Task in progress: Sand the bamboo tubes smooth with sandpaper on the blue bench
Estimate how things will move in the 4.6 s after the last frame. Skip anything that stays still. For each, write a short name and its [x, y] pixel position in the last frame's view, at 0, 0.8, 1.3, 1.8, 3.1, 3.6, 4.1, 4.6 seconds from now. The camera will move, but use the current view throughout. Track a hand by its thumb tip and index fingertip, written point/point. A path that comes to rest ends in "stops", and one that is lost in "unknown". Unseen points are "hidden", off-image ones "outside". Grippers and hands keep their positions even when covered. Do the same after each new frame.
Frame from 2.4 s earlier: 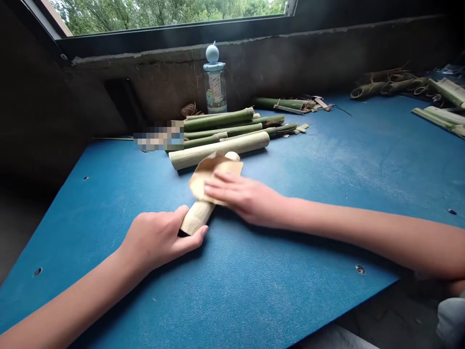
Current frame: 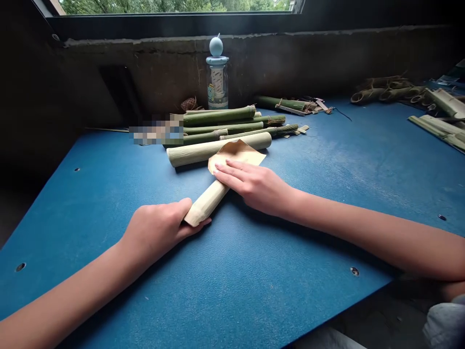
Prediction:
peeled bamboo tube with pointed end: [216, 191] [216, 184] [216, 184] [215, 187] [207, 182] [199, 176] [209, 180] [215, 186]
sheet of tan-backed sandpaper: [235, 160] [198, 203] [192, 204] [230, 153] [243, 139] [237, 163] [239, 161] [245, 155]
left hand: [205, 219]/[184, 221] [185, 219]/[177, 226] [190, 215]/[185, 219] [203, 218]/[180, 222] [179, 200]/[172, 232] [173, 181]/[175, 180] [189, 203]/[180, 184] [197, 208]/[182, 209]
right hand: [228, 194]/[209, 184] [217, 237]/[189, 236] [216, 235]/[194, 245] [243, 175]/[226, 166] [249, 148]/[241, 150] [235, 185]/[226, 172] [233, 183]/[227, 152] [245, 146]/[247, 164]

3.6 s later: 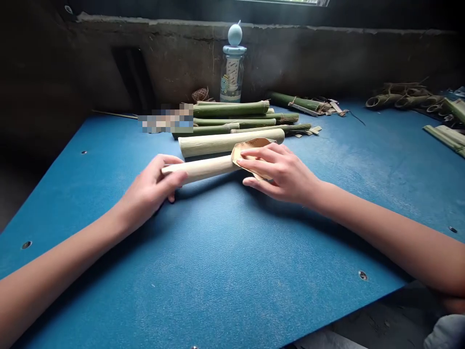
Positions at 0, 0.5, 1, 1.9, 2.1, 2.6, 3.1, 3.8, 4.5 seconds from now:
peeled bamboo tube with pointed end: [211, 168] [221, 172] [228, 177] [282, 170] [286, 194] [279, 171] [309, 211] [279, 172] [291, 219]
sheet of tan-backed sandpaper: [251, 157] [251, 155] [262, 148] [304, 144] [330, 154] [280, 156] [381, 165] [296, 154] [352, 182]
left hand: [185, 170]/[185, 170] [199, 194]/[189, 175] [209, 199]/[191, 199] [250, 208]/[239, 201] [283, 226]/[260, 224] [240, 182]/[237, 176] [280, 239]/[266, 233] [239, 199]/[235, 188] [260, 247]/[257, 243]
right hand: [248, 179]/[238, 166] [243, 178]/[238, 145] [264, 138]/[261, 158] [318, 109]/[291, 149] [373, 122]/[305, 154] [272, 131]/[270, 157] [452, 134]/[330, 158] [284, 127]/[281, 159] [385, 178]/[311, 174]

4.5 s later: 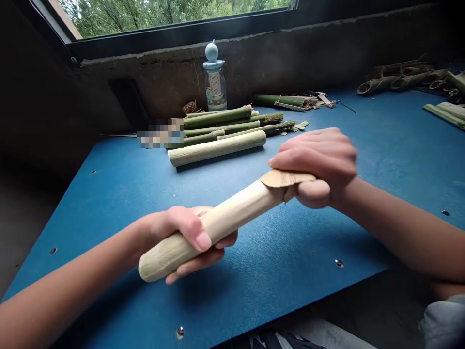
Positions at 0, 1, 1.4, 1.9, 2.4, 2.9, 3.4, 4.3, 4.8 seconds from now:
peeled bamboo tube with pointed end: [229, 215] [137, 175] [125, 171] [118, 176] stops
thick pale green peeled bamboo tube: [217, 148] [217, 148] [217, 148] [219, 146] [214, 150] [224, 155] [237, 164] [225, 166] [211, 182]
sheet of tan-backed sandpaper: [287, 180] [264, 157] [274, 152] [276, 113] [264, 121] [280, 134] [275, 129] [275, 131] [247, 148]
left hand: [206, 239]/[216, 238] [135, 186]/[128, 183] [128, 177]/[118, 181] [205, 158]/[196, 146] [197, 175]/[185, 164] [199, 176]/[182, 169] [215, 189]/[196, 183] [214, 190]/[194, 184] [207, 196]/[194, 175]
right hand: [292, 177]/[267, 175] [261, 133]/[257, 141] [277, 135]/[273, 138] [293, 113]/[285, 116] [277, 116]/[278, 133] [278, 110]/[266, 124] [276, 110]/[283, 138] [270, 116]/[275, 128] [250, 166]/[242, 135]

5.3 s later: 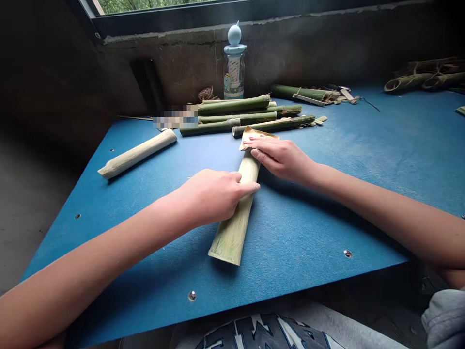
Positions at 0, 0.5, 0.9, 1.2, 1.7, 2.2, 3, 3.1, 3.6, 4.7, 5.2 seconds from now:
thick pale green peeled bamboo tube: [240, 201] [243, 200] [188, 178] [174, 163] [237, 176] [238, 173] [229, 178] [229, 178] [227, 177] [224, 181] [225, 183]
sheet of tan-backed sandpaper: [256, 140] [285, 113] [283, 115] [266, 126] [251, 154] [231, 170] [258, 133] [247, 144] [253, 135] [222, 168] [228, 160]
left hand: [230, 194]/[252, 190] [235, 195]/[262, 185] [206, 183]/[194, 178] [165, 187]/[146, 186] [214, 212]/[216, 191] [224, 221]/[232, 220] [213, 221]/[225, 212] [212, 219]/[222, 211] [212, 221]/[221, 208] [215, 224]/[227, 201] [216, 227]/[228, 202]
right hand: [254, 155]/[241, 151] [273, 136]/[261, 135] [279, 128]/[268, 126] [267, 143]/[255, 140] [246, 180]/[232, 162] [224, 189]/[213, 184] [254, 148]/[242, 147] [246, 163]/[232, 159] [259, 157]/[245, 138] [237, 175]/[220, 170] [242, 171]/[224, 167]

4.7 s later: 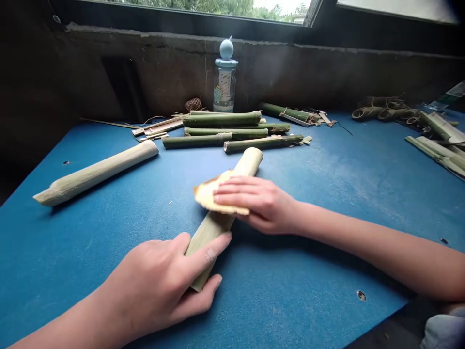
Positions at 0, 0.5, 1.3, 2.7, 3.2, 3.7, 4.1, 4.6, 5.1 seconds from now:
thick pale green peeled bamboo tube: [224, 213] [224, 215] [227, 207] hidden [214, 206] [161, 182] [202, 198] [219, 231] [225, 230]
sheet of tan-backed sandpaper: [219, 194] [227, 185] [253, 147] [244, 159] [246, 159] [245, 151] [241, 153] [240, 155] [210, 238]
left hand: [213, 273]/[227, 238] [213, 277]/[229, 240] [207, 271]/[215, 228] unknown
right hand: [239, 204]/[217, 197] [244, 199]/[222, 193] [260, 154]/[254, 159] [261, 172]/[244, 163] [251, 162]/[257, 174] [261, 165]/[253, 167] [250, 166]/[238, 160] [243, 179]/[224, 175] [240, 260]/[206, 256]

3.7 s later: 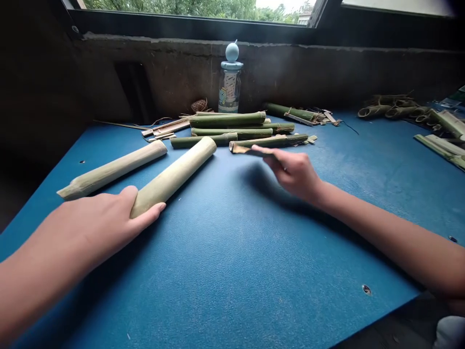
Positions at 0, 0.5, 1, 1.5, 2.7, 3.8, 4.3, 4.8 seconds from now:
thick pale green peeled bamboo tube: [172, 179] [210, 194] [227, 225] [232, 225] [229, 217] hidden [232, 215] [229, 221]
sheet of tan-backed sandpaper: [251, 150] [247, 152] [247, 154] [219, 230] [235, 178] [234, 169] [243, 149] [214, 207]
left hand: [163, 200]/[127, 215] [192, 226]/[177, 221] [193, 297]/[220, 248] [203, 311]/[231, 286] [226, 304]/[236, 268] unknown
right hand: [267, 163]/[258, 166] [256, 165]/[244, 159] [249, 176]/[231, 173] [247, 252]/[215, 247] [245, 206]/[225, 200] [236, 209]/[221, 209] [247, 164]/[235, 162] [235, 231]/[218, 233]

